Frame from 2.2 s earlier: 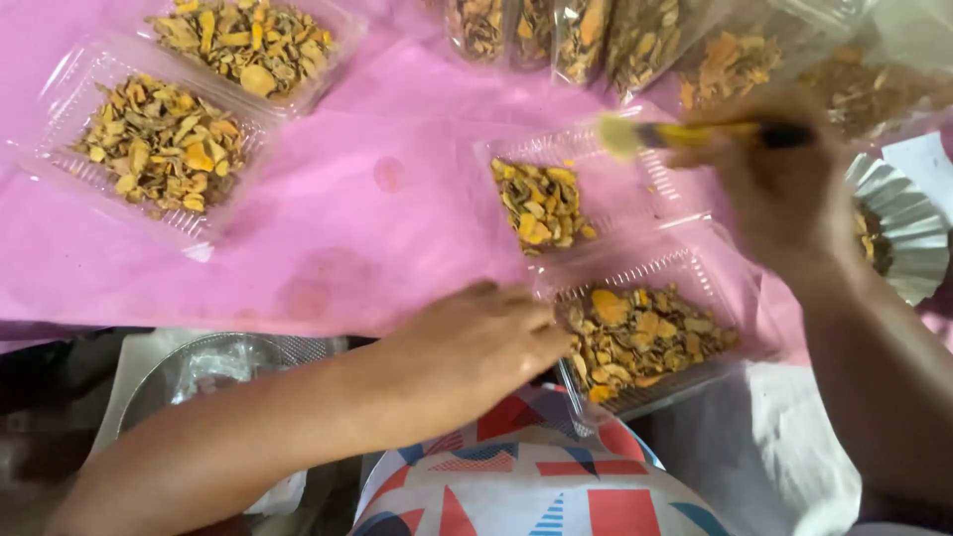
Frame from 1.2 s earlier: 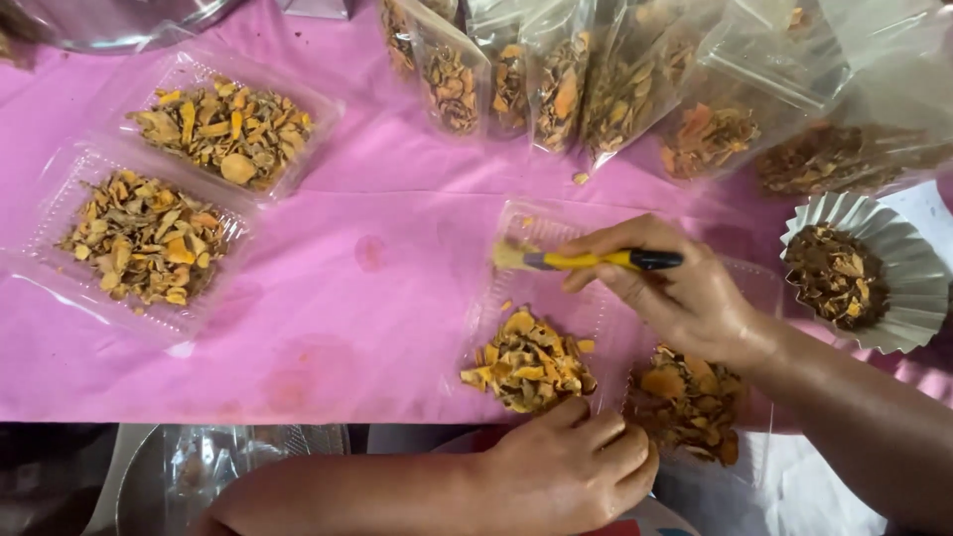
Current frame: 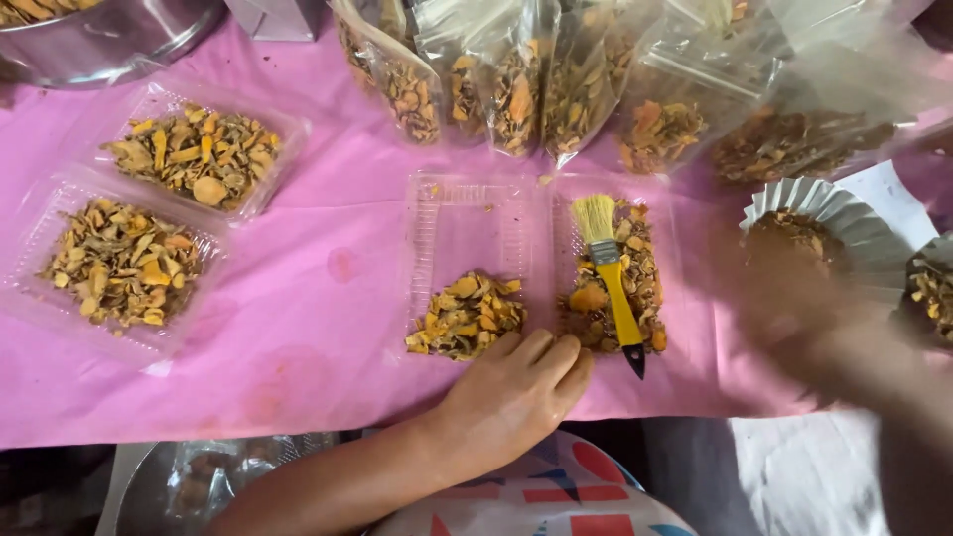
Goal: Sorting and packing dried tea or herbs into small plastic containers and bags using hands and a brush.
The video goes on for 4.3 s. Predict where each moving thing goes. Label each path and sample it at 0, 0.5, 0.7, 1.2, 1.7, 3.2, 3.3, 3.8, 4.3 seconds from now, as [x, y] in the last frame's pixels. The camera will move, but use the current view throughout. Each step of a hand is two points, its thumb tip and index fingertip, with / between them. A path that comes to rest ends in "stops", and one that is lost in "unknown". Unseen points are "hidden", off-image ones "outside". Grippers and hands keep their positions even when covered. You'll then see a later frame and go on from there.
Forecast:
small clear zip bag: hidden hidden hidden hidden [476, 336] [404, 264] [412, 260] [420, 272] [423, 269]
pinch of dried yellow herb slices: hidden hidden hidden hidden hidden hidden hidden [493, 314] [517, 250]
left hand: [557, 373]/[580, 355] [511, 349]/[544, 323] [495, 325]/[517, 306] [552, 323]/[555, 262] [496, 377]/[380, 211] [368, 299]/[396, 168] [370, 300]/[409, 167] [410, 324]/[425, 177] [415, 319]/[423, 175]

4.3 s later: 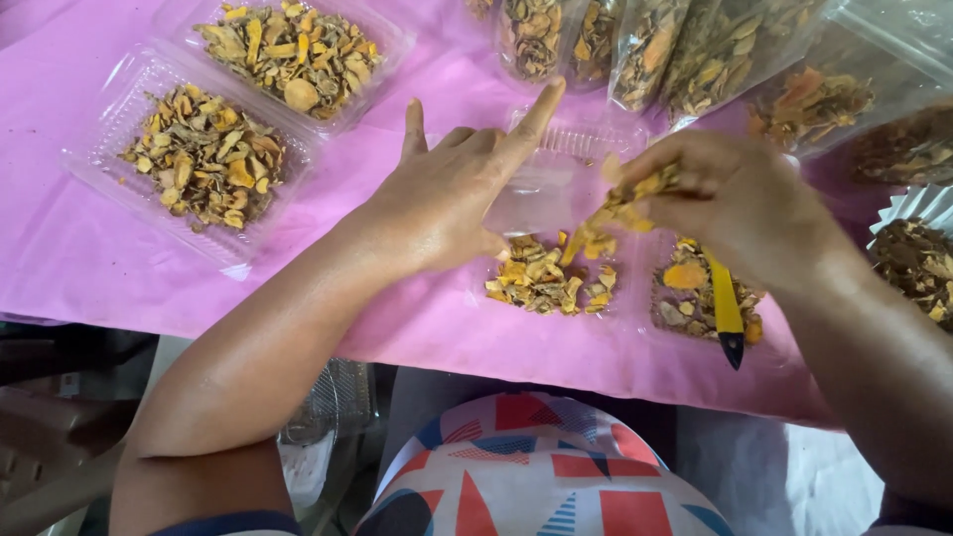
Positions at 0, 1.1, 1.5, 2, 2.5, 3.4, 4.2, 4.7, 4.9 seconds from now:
small clear zip bag: [524, 198] [531, 197] [527, 204] [529, 215] [496, 239] [519, 187] [505, 150] [539, 163] [540, 163]
pinch of dried yellow herb slices: [633, 194] [585, 167] [567, 178] [563, 211] [526, 233] [526, 207] hidden hidden hidden
left hand: [500, 252]/[553, 89] [531, 251]/[571, 86] [534, 249]/[575, 87] [566, 256]/[557, 63] [531, 168]/[548, 155] [534, 93]/[546, 89] [533, 219]/outside [542, 247]/[544, 38] [551, 233]/[543, 40]
right hand: [637, 204]/[620, 187] [574, 179]/[574, 154] [563, 186]/[578, 169] [572, 190]/[577, 193] [583, 192]/[561, 189] [593, 160]/[560, 120] [555, 89]/[523, 83] [581, 79]/[530, 56] [620, 83]/[605, 52]

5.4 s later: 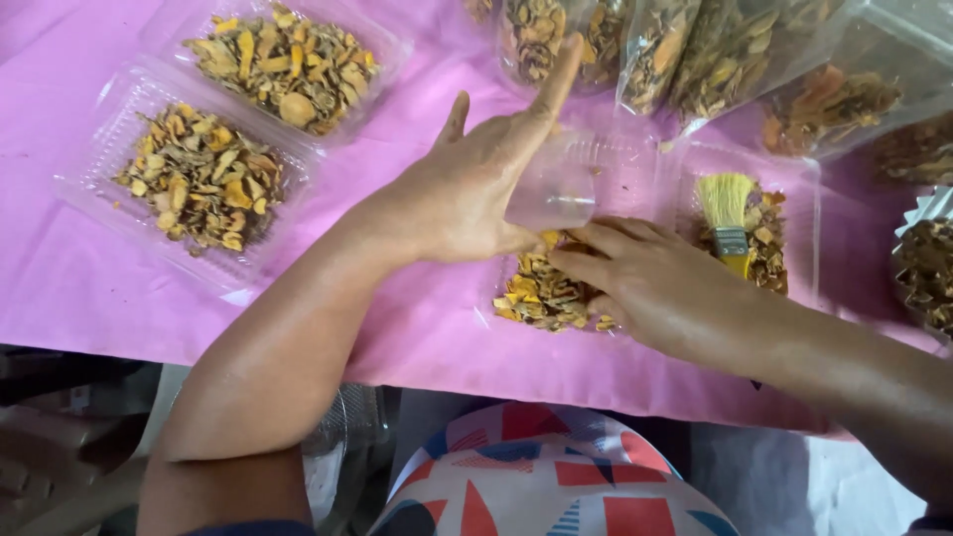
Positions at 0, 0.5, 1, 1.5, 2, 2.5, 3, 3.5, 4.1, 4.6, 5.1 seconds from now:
small clear zip bag: [548, 186] [552, 189] [552, 194] [550, 196] [543, 200] [530, 207] [503, 221] [511, 225] [530, 221] [540, 195] [530, 199]
pinch of dried yellow herb slices: hidden [559, 257] [567, 260] [636, 221] [593, 180] [576, 189] [576, 198] [578, 208] [584, 191] [554, 208] [535, 222]
left hand: [550, 255]/[568, 53] [528, 243]/[573, 63] [536, 264]/[577, 68] [541, 271]/[576, 66] [545, 268]/[583, 75] [552, 258]/[583, 70] [507, 170]/[552, 85] [537, 164]/[552, 152] [552, 148]/[560, 151] [544, 126]/[547, 131] [536, 85]/[541, 83]
right hand: [601, 305]/[551, 258] [613, 280]/[546, 257] [605, 270]/[560, 251] [652, 230]/[622, 209] [603, 192]/[589, 160] [569, 196]/[571, 174] [571, 207]/[573, 184] [578, 220]/[582, 191] [586, 197]/[594, 159] [589, 169]/[601, 136] [587, 142]/[533, 112]

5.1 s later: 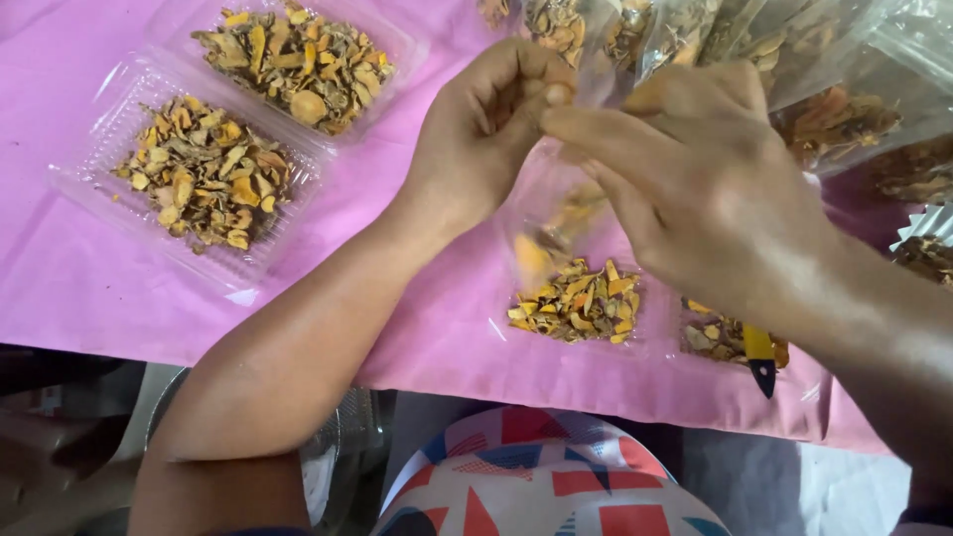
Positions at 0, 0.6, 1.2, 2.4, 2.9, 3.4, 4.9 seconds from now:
small clear zip bag: [554, 208] [553, 176] [553, 168] [558, 179] [560, 177] [558, 177] [545, 166]
pinch of dried yellow herb slices: hidden hidden hidden [669, 220] [618, 148] [551, 190] hidden
left hand: [564, 95]/[570, 94] [576, 236]/[555, 8] [554, 241]/[545, 19] [553, 244]/[591, 127] [566, 258]/[592, 120] [575, 254]/[592, 68] [519, 235]/[577, 129]
right hand: [614, 154]/[563, 122] [583, 130]/[541, 93] [556, 303]/[532, 240] [670, 221]/[649, 200] [611, 152]/[608, 124] [605, 162]/[576, 148] [624, 288]/[554, 277]

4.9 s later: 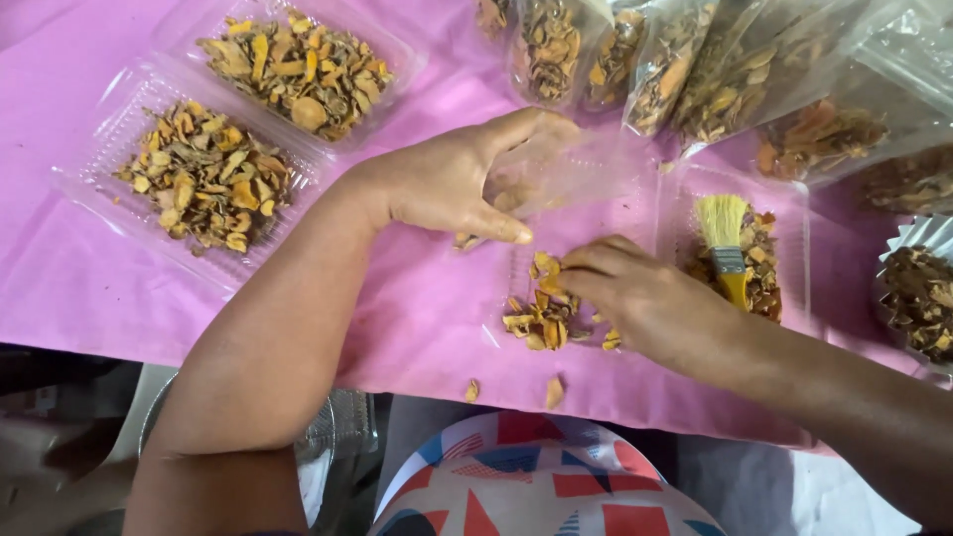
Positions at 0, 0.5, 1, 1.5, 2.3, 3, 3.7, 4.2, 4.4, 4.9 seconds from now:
small clear zip bag: [543, 176] [552, 178] [549, 180] [550, 184] [554, 184] [556, 185] [553, 184] [532, 166] [523, 151] [515, 147]
pinch of dried yellow herb slices: [566, 280] [642, 233] [616, 146] [535, 194] [530, 197] hidden hidden hidden hidden hidden
left hand: [517, 242]/[576, 140] [511, 241]/[582, 132] [527, 251]/[570, 122] [522, 248]/[571, 131] [512, 248]/[588, 129] [517, 256]/[589, 128] [532, 258]/[576, 119] [532, 252]/[567, 114] [531, 253]/[567, 139] [518, 242]/[551, 87]
right hand: [621, 297]/[552, 284] [645, 240]/[618, 221] [607, 159]/[596, 128] [642, 181]/[608, 151] [590, 431]/[549, 405] [617, 390]/[595, 393] [613, 167]/[595, 143] [589, 156]/[566, 135] [554, 148]/[566, 140] [530, 178]/[510, 149]

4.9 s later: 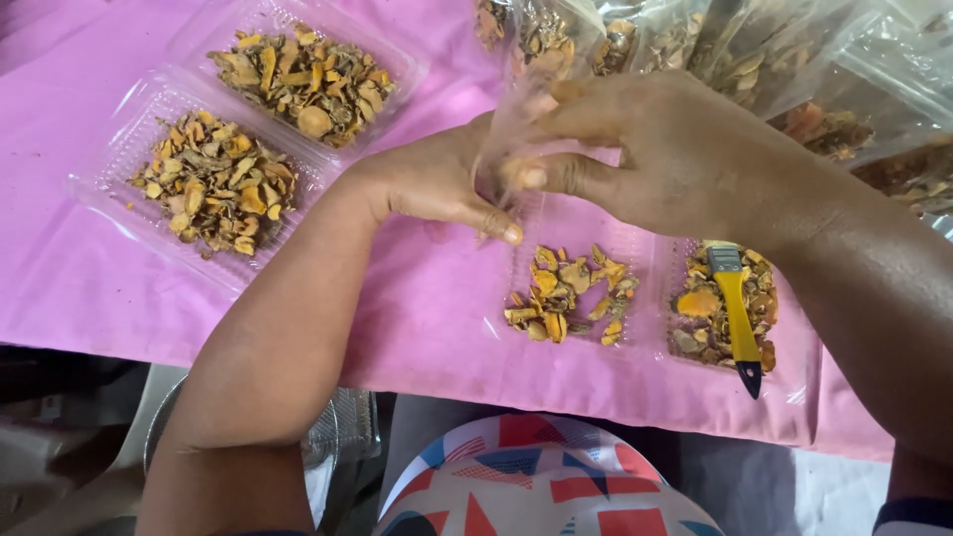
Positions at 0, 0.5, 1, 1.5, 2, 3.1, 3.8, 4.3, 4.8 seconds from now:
small clear zip bag: [514, 149] [517, 159] [549, 175] [553, 182] [552, 204] [556, 193] [559, 186] stops
pinch of dried yellow herb slices: hidden hidden hidden hidden hidden [562, 290] [590, 256] [623, 136] [576, 127]
left hand: [518, 242]/[548, 93] [510, 229]/[555, 115] [565, 180]/[582, 102] [535, 277]/[576, 95] [547, 284]/[586, 189] [528, 268]/[582, 110] [531, 273]/[593, 125] [533, 269]/[556, 230] [533, 271]/[570, 156]
right hand: [528, 177]/[509, 150] [582, 111]/[572, 62] [661, 165]/[653, 130] [610, 220]/[612, 86] [591, 165]/[575, 176] [590, 329]/[543, 294] [607, 274]/[581, 269] [657, 119]/[617, 127] [639, 117]/[597, 116]

